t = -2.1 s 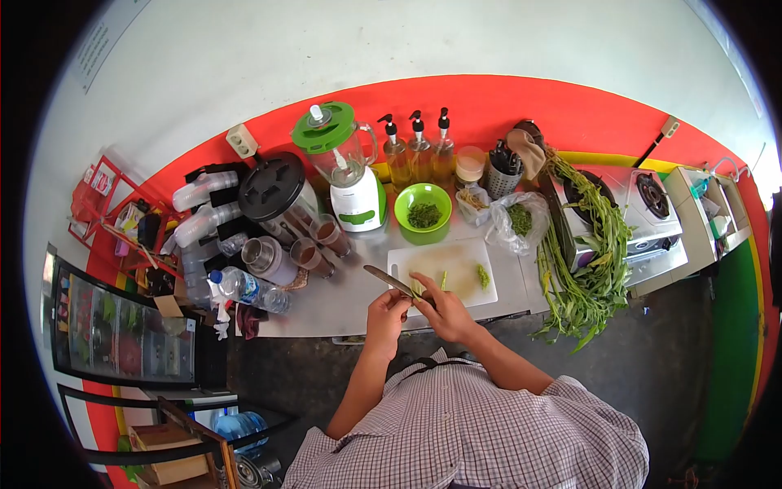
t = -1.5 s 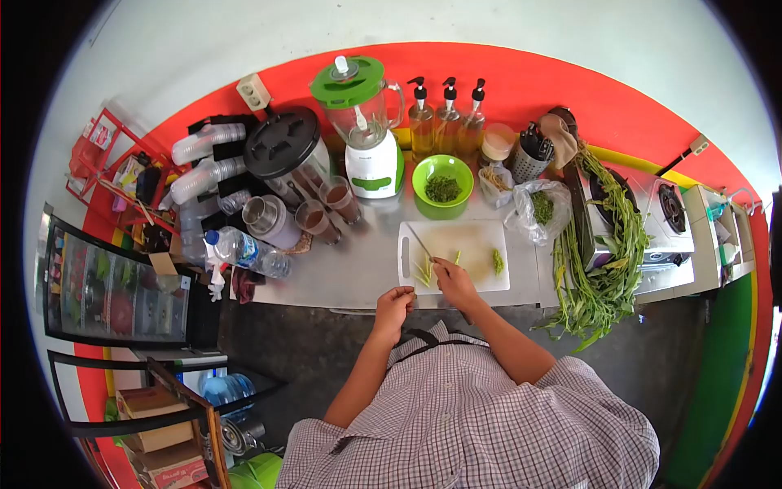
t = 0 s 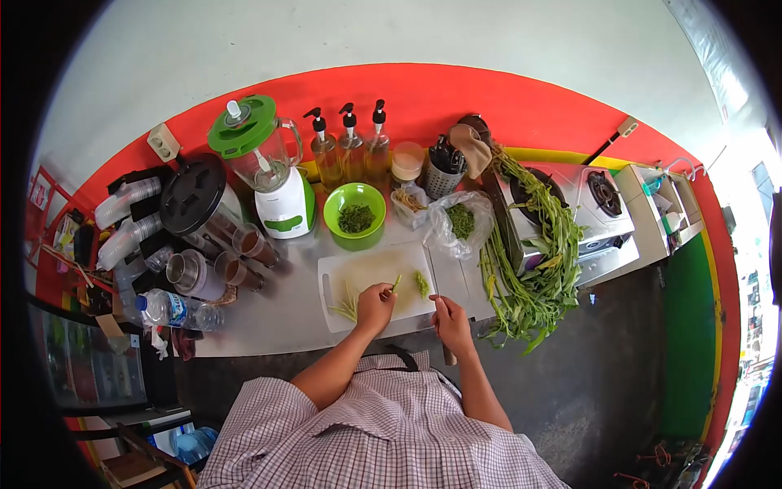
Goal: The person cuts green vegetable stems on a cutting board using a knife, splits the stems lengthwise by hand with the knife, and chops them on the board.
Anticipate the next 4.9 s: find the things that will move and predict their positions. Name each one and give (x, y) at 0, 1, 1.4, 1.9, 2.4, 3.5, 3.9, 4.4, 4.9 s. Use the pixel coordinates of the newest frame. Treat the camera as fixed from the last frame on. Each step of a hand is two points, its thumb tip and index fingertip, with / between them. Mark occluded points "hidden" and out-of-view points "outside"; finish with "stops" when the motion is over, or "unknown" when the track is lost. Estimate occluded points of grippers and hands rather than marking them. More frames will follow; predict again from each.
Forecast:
kitchen knife: (440, 318) (352, 317) (354, 316) (352, 316) (353, 316) (359, 303) (354, 304) (337, 307) (338, 307)
green vegetable stem: (396, 285) (322, 292) (328, 290) (336, 291) (332, 289) (356, 295) (351, 297) (336, 298) (339, 300)
left hand: (395, 295)/(391, 288) (337, 300)/(339, 295) (340, 300)/(345, 295) (345, 306)/(350, 299) (340, 305)/(340, 296) (358, 309)/(359, 301) (353, 311)/(356, 304) (346, 316)/(346, 312) (344, 317)/(344, 315)
right hand: (438, 300)/(430, 299) (363, 326)/(359, 319) (366, 326)/(363, 321) (363, 326)/(361, 321) (364, 327)/(360, 321) (369, 317)/(367, 307) (364, 315)/(363, 297) (355, 323)/(355, 293) (355, 319)/(357, 293)

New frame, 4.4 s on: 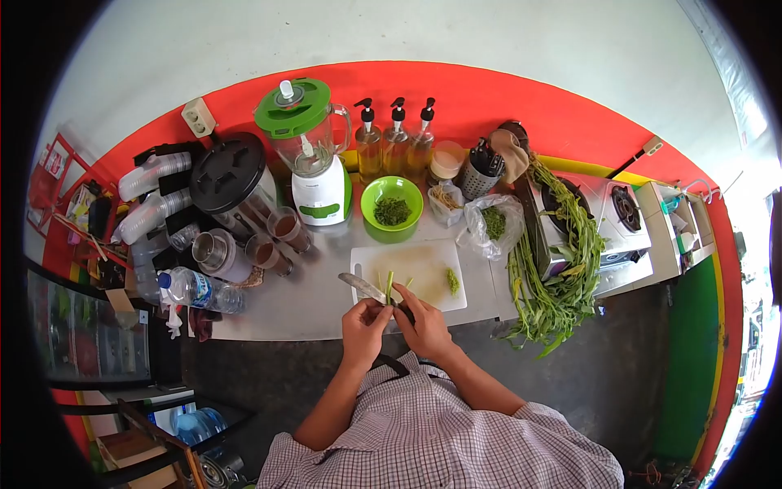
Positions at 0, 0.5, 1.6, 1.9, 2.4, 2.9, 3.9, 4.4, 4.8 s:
kitchen knife: (380, 297) (380, 297) (391, 263) (393, 277) (407, 285) (409, 283) (400, 294) (395, 298) (378, 299)
green vegetable stem: (389, 289) (391, 290) (384, 294) (367, 285) (368, 293) (397, 295) (390, 300) (380, 305) (372, 300)
left hand: (388, 307)/(387, 303) (386, 308)/(385, 306) (381, 313)/(380, 305) (366, 298)/(366, 296) (371, 302)/(368, 299) (389, 307)/(391, 305) (387, 291)/(390, 291) (376, 293)/(377, 289) (366, 295)/(369, 291)
right hand: (396, 314)/(399, 284) (397, 310)/(400, 284) (397, 277)/(396, 272) (401, 289)/(399, 289) (410, 301)/(415, 304) (397, 300)/(399, 300) (398, 300)/(396, 283) (385, 308)/(387, 305) (380, 310)/(383, 310)

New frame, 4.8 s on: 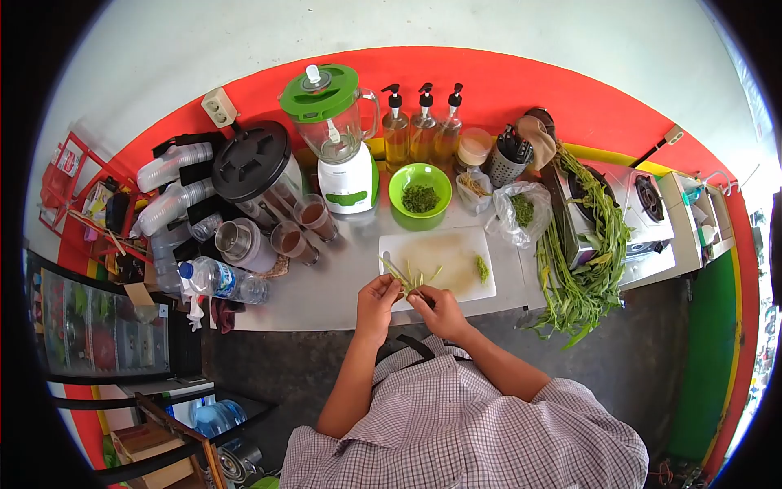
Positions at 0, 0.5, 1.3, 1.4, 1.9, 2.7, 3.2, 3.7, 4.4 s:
kitchen knife: (409, 286) (409, 286) (421, 288) (417, 288) (414, 290) (407, 282) (400, 290) (420, 262) (443, 278)
left hand: (398, 282)/(401, 277) (399, 278)/(406, 282) (413, 287)/(424, 283) (410, 287)/(421, 286) (407, 289)/(416, 281) (401, 285)/(405, 279) (402, 286)/(403, 287) (396, 299)/(397, 299) (394, 294)/(395, 292)
right hand: (412, 298)/(414, 297) (416, 294)/(412, 305) (425, 294)/(424, 312) (425, 295)/(424, 312) (423, 299)/(421, 313) (420, 296)/(420, 279) (413, 303)/(414, 282) (427, 280)/(428, 266) (449, 299)/(450, 284)

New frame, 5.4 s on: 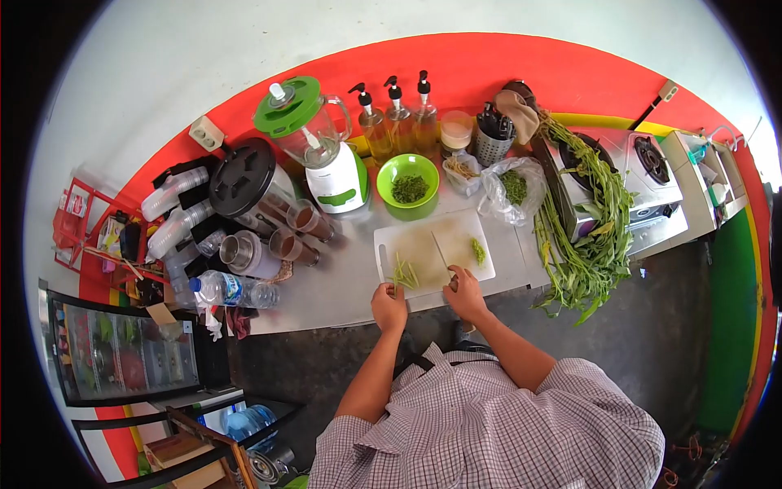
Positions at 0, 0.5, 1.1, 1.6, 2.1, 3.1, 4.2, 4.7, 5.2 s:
kitchen knife: (445, 262) (467, 277) (471, 280) (457, 276) (456, 278) (450, 274) stops
thin green stem strip: hidden (410, 292) (439, 273) stops
left hand: (398, 286)/(393, 288) (413, 294)/(408, 293) (439, 278)/(438, 273) (427, 289)/(426, 278) (436, 286)/(440, 279) stops
right hand: (447, 286)/(451, 268) (472, 295)/(474, 288) (481, 307)/(485, 306) (463, 303)/(474, 297) (466, 312)/(476, 301) (466, 315)/(471, 294) (463, 318)/(468, 299) (463, 315)/(469, 292) (459, 315)/(465, 291)

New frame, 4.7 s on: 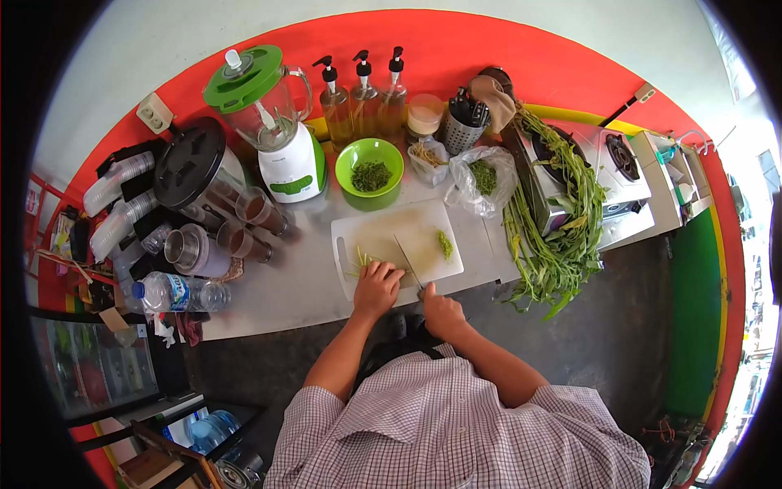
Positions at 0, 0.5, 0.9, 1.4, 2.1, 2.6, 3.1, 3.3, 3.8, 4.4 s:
right hand: (431, 313)/(437, 288) (427, 314)/(433, 288) (426, 316)/(431, 294) (423, 313)/(429, 293) (419, 312)/(425, 296) (416, 305)/(423, 289) (415, 303)/(422, 292) (418, 308)/(423, 295) (416, 303)/(423, 292) (420, 315)/(425, 300)

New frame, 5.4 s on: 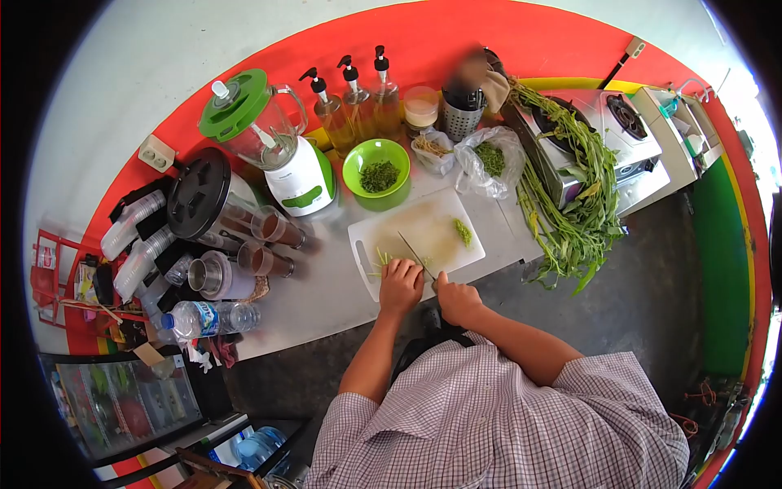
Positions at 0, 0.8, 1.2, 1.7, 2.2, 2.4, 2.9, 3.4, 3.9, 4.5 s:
kitchen knife: (420, 262) (423, 270) (427, 259) (448, 251) (456, 248) (442, 250) (442, 261) (438, 259) (435, 256) (439, 267)
thin green stem strip: hidden hidden hidden (400, 260) (419, 263) (426, 261) (422, 267) stops
right hand: (446, 304)/(448, 285) (449, 312)/(451, 294) (445, 303)/(453, 282) (459, 297)/(468, 275) (464, 294)/(475, 273) (456, 294)/(466, 275) (465, 298)/(468, 285) (460, 298)/(464, 285) (463, 301)/(464, 281) (459, 310)/(462, 286)

